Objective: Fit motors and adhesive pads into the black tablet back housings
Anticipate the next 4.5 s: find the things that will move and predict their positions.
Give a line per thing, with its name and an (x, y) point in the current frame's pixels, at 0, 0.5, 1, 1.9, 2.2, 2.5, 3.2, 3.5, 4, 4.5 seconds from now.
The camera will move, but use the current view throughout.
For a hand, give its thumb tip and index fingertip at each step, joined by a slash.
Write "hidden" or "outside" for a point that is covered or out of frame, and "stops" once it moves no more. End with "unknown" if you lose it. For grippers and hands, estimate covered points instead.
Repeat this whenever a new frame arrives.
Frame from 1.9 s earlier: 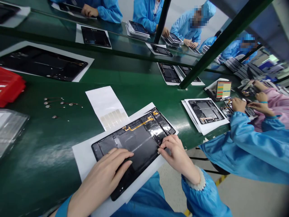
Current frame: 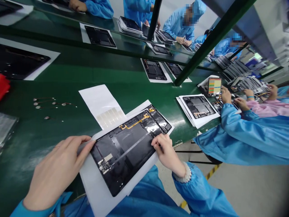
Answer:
small coin motor with wires: (152, 143) (155, 138) (159, 140) (159, 141) (159, 141) (159, 140) (155, 148) (159, 141) stops
left hand: (92, 142)/(88, 142) (150, 160)/(153, 155) (149, 156)/(156, 150) (149, 159)/(156, 149) (150, 159)/(156, 151) (151, 156)/(155, 151) (154, 150)/(154, 159) (152, 157)/(155, 148) (151, 160)/(154, 153) (151, 159)/(155, 151)
right hand: (157, 145)/(153, 147) (156, 138)/(155, 137) (161, 138)/(159, 140) (164, 143)/(161, 141) (165, 143)/(162, 142) (166, 139)/(163, 138) (156, 148)/(157, 151) (163, 140)/(162, 144) (156, 143)/(157, 145) (161, 133)/(161, 138)

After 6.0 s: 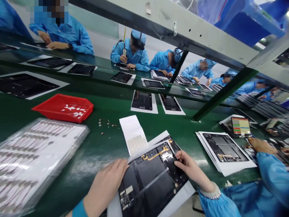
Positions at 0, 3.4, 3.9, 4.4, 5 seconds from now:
black tablet back housing on white paper: (151, 180) (43, 83) stops
black tablet back housing on white paper: (142, 101) (146, 97) (166, 130) (152, 171) (152, 171)
black tablet back housing on white paper: (171, 103) (146, 104) (166, 138) hidden hidden
right hand: (175, 161)/(176, 158) (155, 96)/(157, 96) (178, 140)/(177, 135) (175, 210)/outside (146, 134)/(144, 132)

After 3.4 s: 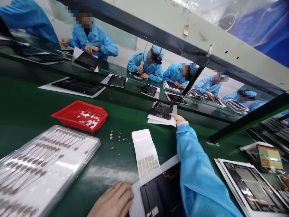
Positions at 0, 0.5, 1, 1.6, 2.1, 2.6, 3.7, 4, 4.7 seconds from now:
black tablet back housing on white paper: (162, 110) (193, 156) (175, 201) stops
black tablet back housing on white paper: (161, 118) (186, 162) hidden hidden hidden hidden hidden hidden hidden
white sheet of adhesive pads: (146, 155) (146, 155) (146, 155) (150, 153) (153, 154) (150, 151) stops
small adhesive pad: hidden hidden hidden hidden hidden (164, 163) (155, 215) stops
right hand: (171, 109)/(172, 109) (209, 178)/(203, 167) outside (160, 154)/(158, 151) (160, 158)/(156, 155) (166, 164)/(165, 165) (159, 209)/outside (158, 209)/outside (158, 210)/outside

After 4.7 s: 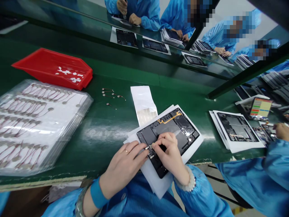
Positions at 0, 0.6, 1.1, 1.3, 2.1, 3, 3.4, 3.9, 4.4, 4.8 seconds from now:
left hand: (146, 157)/(148, 152) (145, 156)/(148, 152) (143, 156)/(149, 152) (144, 159)/(151, 155) (144, 157)/(150, 154) (144, 158)/(150, 154) (146, 159)/(150, 156) (149, 159)/(150, 158) (150, 153)/(150, 154) (150, 155)/(152, 152)
right hand: (154, 143)/(153, 148) (154, 143)/(153, 148) (154, 143)/(153, 148) (154, 143)/(153, 148) (154, 143)/(153, 148) (154, 143)/(154, 148) (154, 143)/(153, 149) (155, 141)/(157, 148) (165, 130)/(165, 137) (164, 130)/(165, 137)

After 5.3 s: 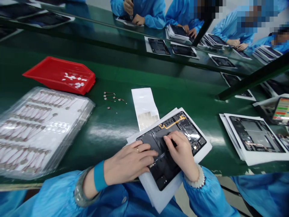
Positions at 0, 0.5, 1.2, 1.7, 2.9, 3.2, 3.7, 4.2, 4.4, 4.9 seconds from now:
black tablet back housing on white paper: (171, 146) (171, 146) (171, 146) (171, 146) (179, 148) (184, 149) (220, 106) (149, 75) (130, 67) (130, 67)
small coin motor with wires: (109, 108) (110, 108) (169, 175) (194, 151) (197, 152) (198, 152) (232, 118) hidden hidden hidden
left hand: (153, 171)/(152, 167) (106, 110)/(114, 111) (167, 176)/(164, 179) (157, 167)/(159, 158) (151, 160)/(151, 162) (150, 160)/(150, 160) (124, 150)/(123, 143) (145, 119)/(146, 108) (146, 120)/(147, 109) (150, 117)/(151, 113)
right hand: (167, 137)/(167, 144) (166, 138)/(167, 144) (179, 172)/(176, 178) (194, 147)/(194, 151) (200, 130)/(199, 133) (203, 129)/(201, 132) (247, 92)/(238, 94) unknown

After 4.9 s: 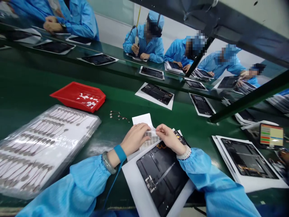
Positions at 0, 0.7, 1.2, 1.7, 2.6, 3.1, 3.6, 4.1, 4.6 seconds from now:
small adhesive pad: hidden hidden hidden (158, 139) (152, 175) (151, 178) (151, 177) (152, 176) (154, 175)
left hand: (149, 136)/(150, 132) (152, 135)/(150, 135) (151, 136)/(145, 136) (150, 147)/(152, 127) (150, 172)/(147, 180) (146, 191)/(149, 186) (144, 190)/(148, 185) (142, 192)/(152, 187) (149, 188)/(153, 188)
right hand: (156, 132)/(156, 132) (156, 135)/(154, 136) (154, 135)/(152, 134) (158, 139)/(158, 142) (155, 172)/(155, 173) (155, 174)/(155, 180) (155, 173)/(155, 180) (154, 173)/(155, 180) (165, 159)/(164, 161)

